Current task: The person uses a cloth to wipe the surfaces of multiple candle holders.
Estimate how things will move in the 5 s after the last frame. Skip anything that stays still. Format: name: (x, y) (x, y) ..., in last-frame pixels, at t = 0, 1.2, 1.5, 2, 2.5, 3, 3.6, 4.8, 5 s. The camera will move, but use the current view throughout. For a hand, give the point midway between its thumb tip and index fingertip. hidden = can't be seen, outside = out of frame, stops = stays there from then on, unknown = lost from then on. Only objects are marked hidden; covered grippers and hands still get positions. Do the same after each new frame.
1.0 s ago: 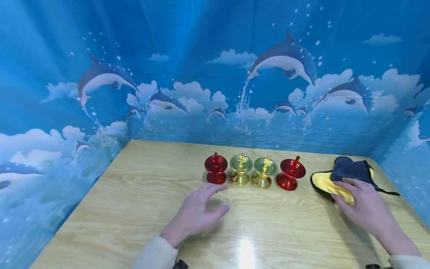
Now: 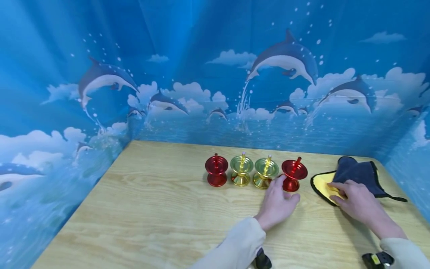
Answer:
red metal candle holder: (292, 174) (307, 190) (302, 201) (264, 198) (256, 200) (255, 202) (255, 206) (250, 200) (254, 205)
yellow and navy cloth: (350, 181) (354, 176) (355, 174) (323, 183) (306, 189) (307, 192) (307, 194) (304, 198) (304, 196)
left hand: (293, 184) (310, 192) (308, 203) (268, 199) (258, 202) (260, 204) (259, 208) (254, 202) (259, 205)
right hand: (330, 192) (353, 169) (362, 163) (324, 179) (284, 198) (269, 204) (266, 209) (272, 194) (264, 199)

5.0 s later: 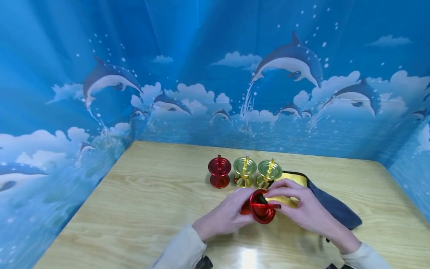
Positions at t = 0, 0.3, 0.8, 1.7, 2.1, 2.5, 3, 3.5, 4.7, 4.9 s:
red metal candle holder: (258, 207) (254, 196) (255, 204) (259, 212) (256, 212) (257, 210) (253, 208) (258, 201) (257, 207) (256, 207)
yellow and navy cloth: (309, 199) (308, 201) (308, 208) (305, 217) (304, 208) (305, 212) (304, 209) (302, 220) (301, 220) (303, 216)
left hand: (263, 207) (261, 198) (262, 205) (260, 218) (256, 219) (258, 215) (255, 216) (259, 201) (249, 194) (248, 192)
right hand: (268, 202) (265, 206) (266, 206) (266, 205) (263, 220) (261, 205) (261, 215) (269, 197) (265, 199) (265, 202)

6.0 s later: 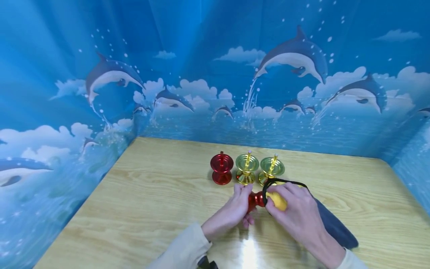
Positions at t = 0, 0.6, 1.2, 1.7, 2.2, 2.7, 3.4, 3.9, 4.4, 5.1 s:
red metal candle holder: (260, 200) (263, 198) (265, 197) (265, 198) (264, 196) (264, 196) (264, 199) (262, 196) (269, 201) (258, 199)
yellow and navy cloth: (308, 212) (310, 212) (309, 212) (309, 211) (308, 212) (308, 211) (309, 212) (311, 206) (304, 212) (301, 218)
left hand: (252, 188) (256, 190) (261, 191) (260, 193) (256, 188) (255, 186) (255, 190) (248, 183) (253, 187) (256, 189)
right hand: (269, 197) (273, 193) (275, 193) (274, 192) (275, 192) (276, 190) (275, 192) (301, 165) (277, 174) (264, 197)

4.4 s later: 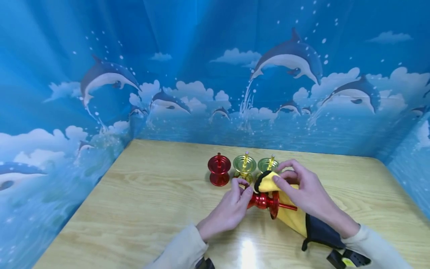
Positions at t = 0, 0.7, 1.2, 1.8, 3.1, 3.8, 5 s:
red metal candle holder: (266, 202) (255, 200) (251, 205) (252, 202) (252, 205) (250, 203) (251, 198)
yellow and navy cloth: (301, 212) (299, 218) (295, 206) (285, 208) (285, 210) (283, 209) (283, 205)
right hand: (274, 174) (261, 198) (258, 204) (263, 204) (262, 207) (261, 205) (263, 203)

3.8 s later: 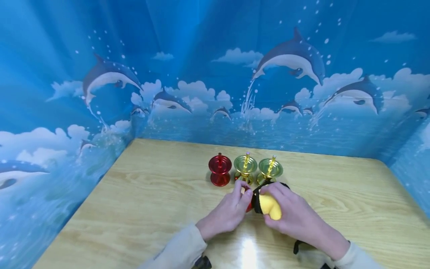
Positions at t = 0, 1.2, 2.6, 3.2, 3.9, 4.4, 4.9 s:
red metal candle holder: (251, 203) (252, 199) (248, 208) (258, 205) (249, 179) (256, 183) (257, 184)
yellow and navy cloth: (284, 210) (283, 205) (280, 212) (293, 208) (290, 216) (299, 219) (300, 218)
left hand: (253, 190) (251, 189) (250, 191) (243, 189) (229, 178) (237, 180) (238, 179)
right hand: (262, 205) (263, 204) (255, 204) (274, 176) (264, 204) (253, 202) (252, 204)

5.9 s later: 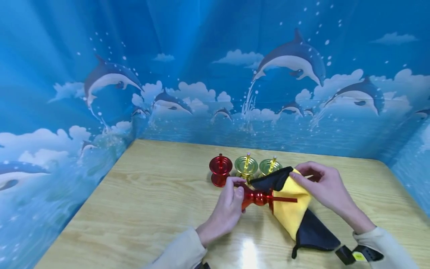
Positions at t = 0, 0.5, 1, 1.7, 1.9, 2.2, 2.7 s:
red metal candle holder: (263, 198) (270, 207) (272, 208) (271, 208) (269, 208) (267, 209) (265, 207)
yellow and navy cloth: (296, 210) (297, 217) (297, 223) (298, 223) (297, 222) (294, 220) (295, 213)
left hand: (244, 183) (253, 189) (254, 191) (256, 192) (254, 191) (252, 190) (246, 190)
right hand: (291, 173) (269, 178) (261, 188) (261, 194) (260, 195) (259, 200) (274, 179)

